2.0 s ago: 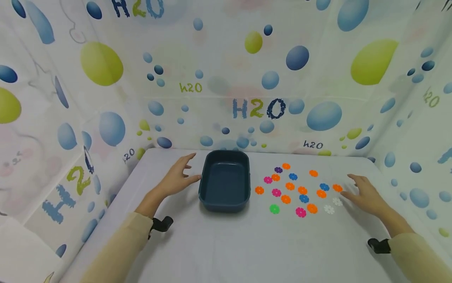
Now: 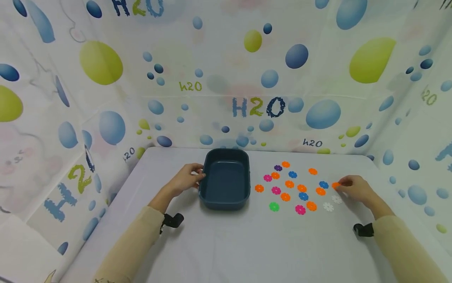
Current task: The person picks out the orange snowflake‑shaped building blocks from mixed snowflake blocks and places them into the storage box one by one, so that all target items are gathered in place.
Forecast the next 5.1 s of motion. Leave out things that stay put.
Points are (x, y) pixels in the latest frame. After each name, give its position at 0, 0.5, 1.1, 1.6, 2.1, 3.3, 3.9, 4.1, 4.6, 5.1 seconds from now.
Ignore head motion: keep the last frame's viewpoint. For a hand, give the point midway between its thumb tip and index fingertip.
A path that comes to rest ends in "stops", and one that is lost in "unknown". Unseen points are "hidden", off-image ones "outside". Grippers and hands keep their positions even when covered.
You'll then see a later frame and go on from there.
orange snowflake block: (336, 186) (338, 185) (318, 175) (285, 173) (255, 178) (214, 190) stops
right hand: (332, 186) (335, 184) (315, 174) (282, 172) (252, 177) (209, 188) (208, 191) (209, 191) (208, 190) (208, 183)

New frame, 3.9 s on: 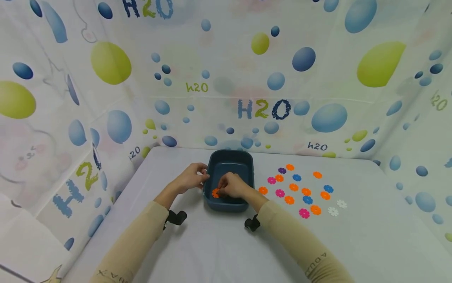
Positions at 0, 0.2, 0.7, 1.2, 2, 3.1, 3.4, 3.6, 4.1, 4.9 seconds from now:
right hand: (212, 191) (213, 192) (212, 191) (213, 183) (250, 188) (315, 170) stops

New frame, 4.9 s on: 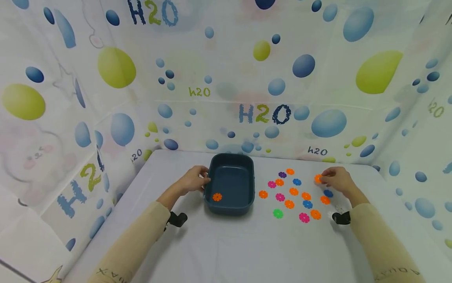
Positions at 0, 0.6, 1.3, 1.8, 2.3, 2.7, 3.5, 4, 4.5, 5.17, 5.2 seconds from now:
orange snowflake block: (319, 179) (312, 173) (291, 176) (275, 177) (260, 181) (244, 182) (221, 182) (219, 186) (218, 189) stops
right hand: (315, 177) (308, 172) (287, 174) (271, 176) (255, 179) (241, 180) (217, 181) (215, 184) (215, 187) stops

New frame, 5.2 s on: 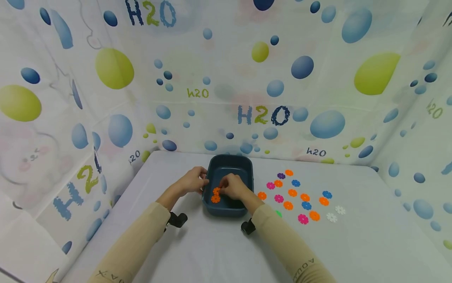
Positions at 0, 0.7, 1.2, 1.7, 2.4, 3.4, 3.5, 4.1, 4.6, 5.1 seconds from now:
orange snowflake block: (324, 201) (324, 201) (324, 201) (324, 201) (324, 201) (324, 201) (324, 201) (325, 200) (323, 199) (306, 192)
right hand: (213, 189) (213, 183) (223, 178) (247, 181) (290, 183) (321, 200) (321, 201) (321, 201) (318, 197) (302, 189)

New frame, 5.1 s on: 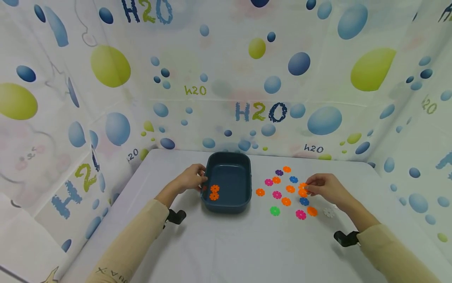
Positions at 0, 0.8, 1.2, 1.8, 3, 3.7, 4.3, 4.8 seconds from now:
orange snowflake block: (304, 188) (262, 177) (244, 170) (226, 163) (217, 179) stops
right hand: (299, 186) (259, 175) (241, 169) (223, 161) (214, 176) (213, 177) (211, 163) (227, 164)

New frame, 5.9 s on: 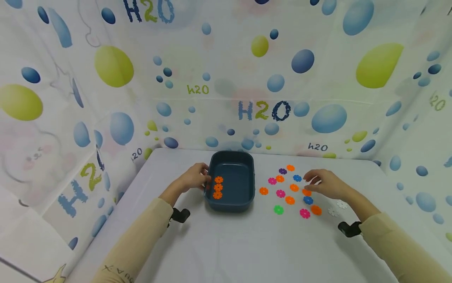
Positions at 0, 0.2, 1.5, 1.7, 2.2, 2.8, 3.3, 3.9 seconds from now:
orange snowflake block: (307, 192) (307, 192) (307, 191) (308, 191) (300, 182) (273, 174) (253, 169) (229, 164)
right hand: (298, 184) (302, 188) (303, 190) (303, 189) (295, 180) (269, 172) (249, 167) (225, 163)

